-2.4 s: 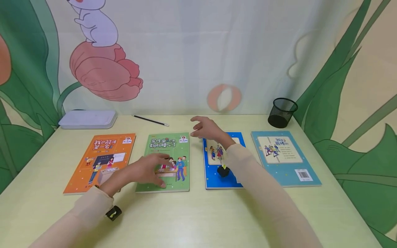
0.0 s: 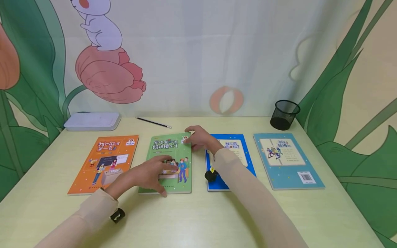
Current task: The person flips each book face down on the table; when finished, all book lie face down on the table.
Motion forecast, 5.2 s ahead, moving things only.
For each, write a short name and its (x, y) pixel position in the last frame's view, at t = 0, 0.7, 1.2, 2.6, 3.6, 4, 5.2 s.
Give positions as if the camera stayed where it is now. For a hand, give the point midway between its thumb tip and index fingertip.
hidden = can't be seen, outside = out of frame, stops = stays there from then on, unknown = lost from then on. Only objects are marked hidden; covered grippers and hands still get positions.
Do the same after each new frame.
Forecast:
green book: (167, 162) (166, 161) (169, 154) (179, 130) (179, 134) (175, 134) (173, 118)
left hand: (175, 177) (174, 176) (176, 169) (178, 151) (172, 142) (167, 138) (158, 125)
right hand: (185, 136) (186, 136) (189, 127) (197, 112) (198, 112) (197, 105) (198, 113)

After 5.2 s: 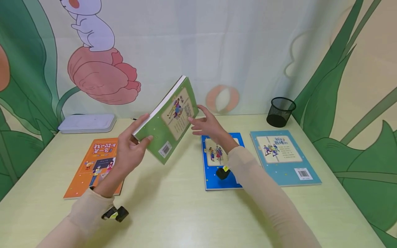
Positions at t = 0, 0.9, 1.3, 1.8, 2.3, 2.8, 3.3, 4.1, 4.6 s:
green book: (169, 118) (170, 121) (169, 122) (167, 131) (166, 144) (166, 152) (166, 159) stops
left hand: (153, 125) (156, 127) (154, 129) (154, 137) (156, 150) (157, 158) (157, 166) stops
right hand: (194, 112) (192, 114) (193, 115) (193, 117) (191, 125) (189, 132) (186, 135) stops

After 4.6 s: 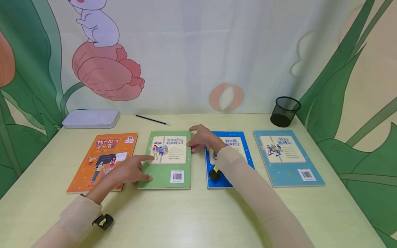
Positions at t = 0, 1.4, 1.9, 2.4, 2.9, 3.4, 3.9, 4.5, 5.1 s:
left hand: (157, 165) (143, 155) (123, 156) (122, 164) (121, 170) stops
right hand: (189, 136) (188, 128) (172, 123) (154, 126) (140, 131) (136, 131) (134, 131) (131, 131) (131, 131)

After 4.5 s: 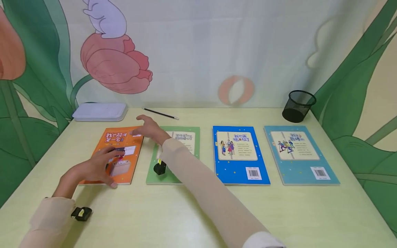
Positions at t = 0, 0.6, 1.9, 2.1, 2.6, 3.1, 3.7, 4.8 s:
orange book: (114, 154) (114, 153) (113, 149) (115, 146) (118, 135) (127, 126) (129, 125) (119, 114)
left hand: (129, 165) (129, 166) (127, 163) (127, 161) (129, 153) (128, 144) (123, 139) (105, 125)
right hand: (138, 125) (138, 126) (141, 126) (142, 124) (145, 114) (148, 107) (148, 101) (145, 95)

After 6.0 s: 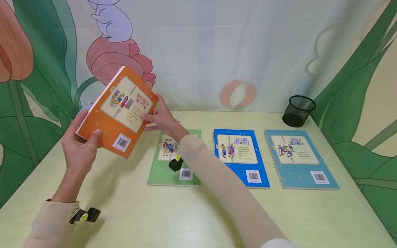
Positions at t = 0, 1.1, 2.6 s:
orange book: (118, 112) (116, 139) (121, 152)
left hand: (102, 120) (103, 143) (110, 157)
right hand: (152, 104) (150, 122) (153, 131)

